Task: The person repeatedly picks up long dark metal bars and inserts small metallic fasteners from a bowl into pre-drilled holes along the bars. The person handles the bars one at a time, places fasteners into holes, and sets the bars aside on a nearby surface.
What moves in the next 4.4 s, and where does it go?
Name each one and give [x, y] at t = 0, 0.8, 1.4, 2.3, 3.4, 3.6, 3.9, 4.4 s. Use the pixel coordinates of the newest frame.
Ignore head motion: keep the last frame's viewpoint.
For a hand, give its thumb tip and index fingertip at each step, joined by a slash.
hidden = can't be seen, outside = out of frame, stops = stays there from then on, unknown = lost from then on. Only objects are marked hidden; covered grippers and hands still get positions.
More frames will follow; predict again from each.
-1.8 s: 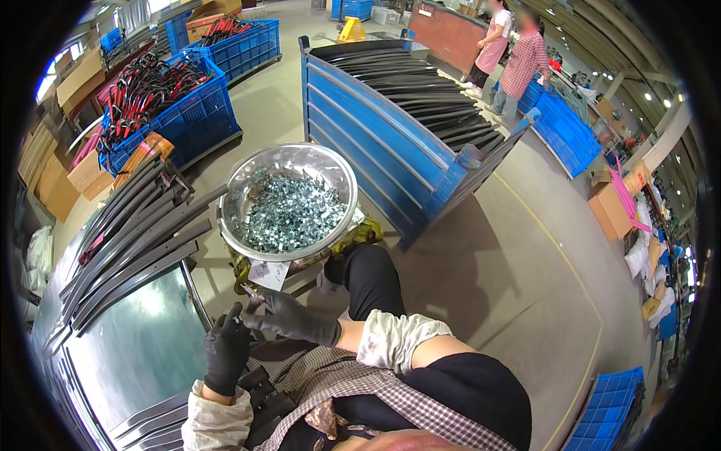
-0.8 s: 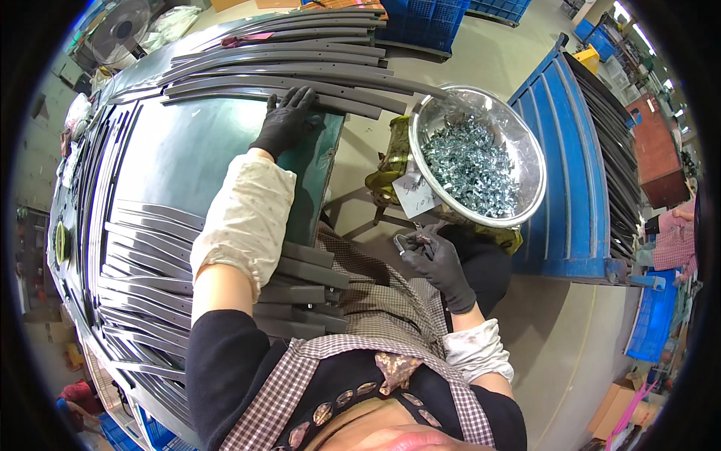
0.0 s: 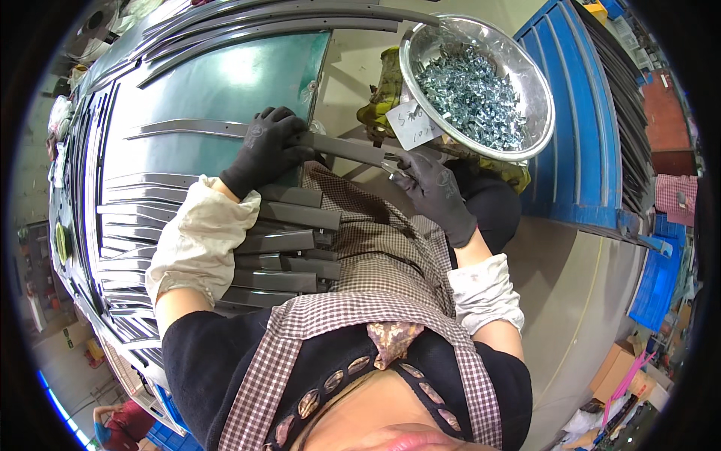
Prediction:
long dark curved metal bar: [259, 133] [261, 135] [228, 173] [222, 166] stops
long dark curved metal bar: [265, 27] [265, 27] [265, 27] [261, 103] [248, 126] stops
thin metal insertion tool: [394, 167] [392, 173] hidden hidden [380, 209] [382, 208] [390, 182] [382, 148]
left hand: [306, 154]/[304, 128] [304, 157]/[302, 131] [266, 166]/[265, 159] [298, 116]/[299, 96] [350, 207]/[355, 196] [352, 203]/[353, 193] [335, 159]/[343, 137] [316, 152]/[323, 130]
right hand: [398, 177]/[399, 154] [405, 183]/[402, 173] [466, 124]/[471, 119] [482, 107]/[486, 102] [371, 222]/[367, 170] [377, 220]/[374, 175] [388, 190]/[391, 155] [375, 154]/[371, 143]

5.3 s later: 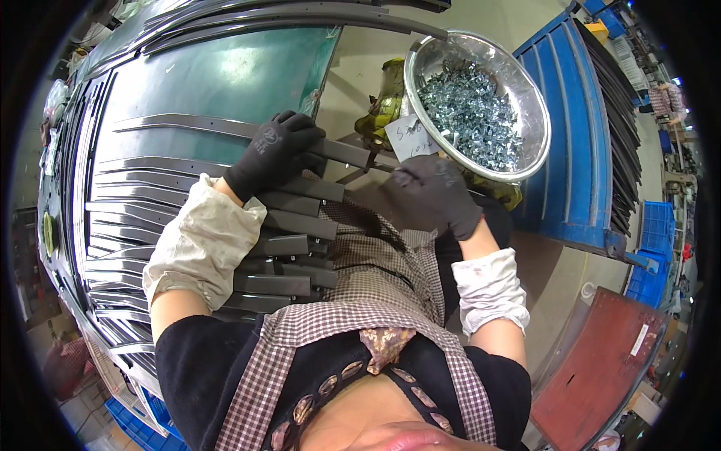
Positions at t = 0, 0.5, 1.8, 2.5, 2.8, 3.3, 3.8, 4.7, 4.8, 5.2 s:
long dark curved metal bar: [246, 131] [211, 211] hidden hidden hidden hidden hidden hidden hidden hidden
long dark curved metal bar: [296, 19] [296, 19] [261, 101] [249, 141] [249, 141] [249, 141] [247, 146] [216, 133] [228, 136] [255, 139]
thin metal insertion tool: [385, 168] hidden hidden [403, 217] [393, 228] [403, 207] hidden hidden hidden [395, 174]
left hand: [314, 157]/[323, 135] [262, 247]/[270, 231] [292, 106]/[284, 99] [360, 243]/[373, 224] [350, 241]/[367, 219] [343, 203]/[370, 180] [329, 173]/[337, 151] [348, 162]/[354, 148] [345, 165]/[356, 149] [332, 168]/[345, 144]
right hand: [397, 175]/[405, 172] [463, 140]/[480, 122] [480, 128]/[482, 125] [366, 233]/[365, 220] [381, 244]/[370, 219] [385, 222]/[383, 195] [385, 175]/[383, 157] [427, 174]/[421, 167] [426, 183]/[424, 172] [409, 186]/[407, 175]

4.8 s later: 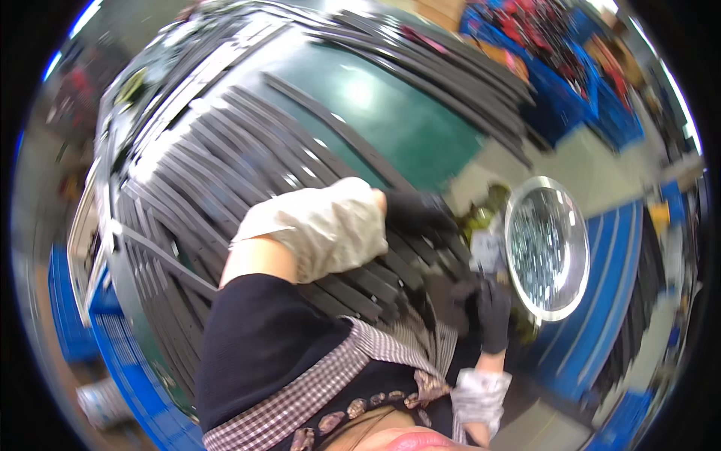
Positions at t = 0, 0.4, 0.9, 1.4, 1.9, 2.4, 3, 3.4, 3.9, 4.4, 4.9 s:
long dark curved metal bar: [377, 160] [396, 178] [396, 180] [391, 192] hidden hidden hidden hidden hidden hidden hidden
long dark curved metal bar: hidden hidden hidden [444, 84] [444, 84] [425, 93] [396, 157] [404, 169] [406, 173] stops
long dark curved metal bar: [434, 87] [434, 87] [434, 87] [434, 87] [434, 87] [440, 108] [441, 120] stops
left hand: [438, 240]/[453, 233] [430, 236]/[448, 225] [429, 234]/[446, 223] [422, 257]/[457, 244] [464, 142]/[489, 110] [461, 143]/[467, 123] [432, 200]/[452, 183] [433, 215]/[451, 203] [419, 280]/[439, 282] [434, 229]/[449, 218] [434, 231]/[449, 217]
right hand: [481, 285]/[482, 277] [469, 281]/[471, 272] [462, 275]/[465, 271] [515, 276]/[519, 274] [515, 260]/[527, 256] [518, 274]/[523, 269] [532, 263]/[537, 264] [512, 282]/[513, 272] [439, 299]/[451, 273] [465, 265]/[473, 251] [470, 270]/[474, 264]

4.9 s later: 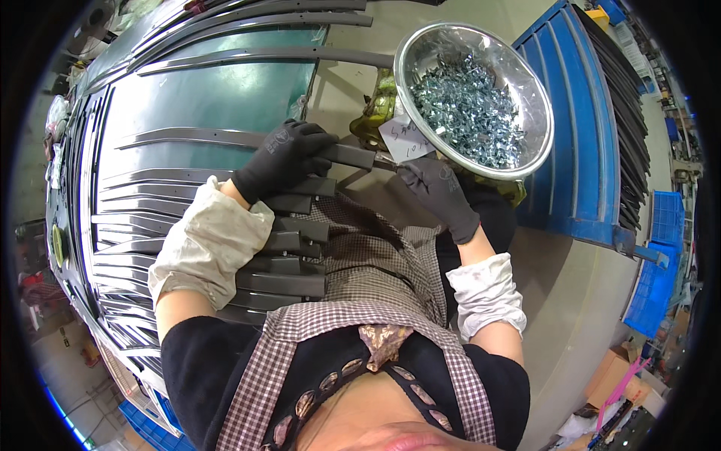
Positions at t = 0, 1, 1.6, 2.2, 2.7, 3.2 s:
long dark curved metal bar: [252, 140] [222, 240] hidden hidden hidden hidden
long dark curved metal bar: [268, 53] [268, 53] [267, 73] [253, 135] stops
thin metal insertion tool: [386, 162] hidden hidden [415, 177] [370, 218] [389, 193]
left hand: [326, 165]/[334, 140] [290, 239]/[308, 218] [321, 89]/[327, 69] [309, 160]/[317, 130] [348, 216]/[350, 207] [322, 165]/[330, 138]
right hand: [398, 177]/[401, 166] [463, 137]/[469, 123] [476, 130]/[481, 134] [412, 191]/[407, 196] [363, 235]/[370, 190] [387, 201]/[396, 170]

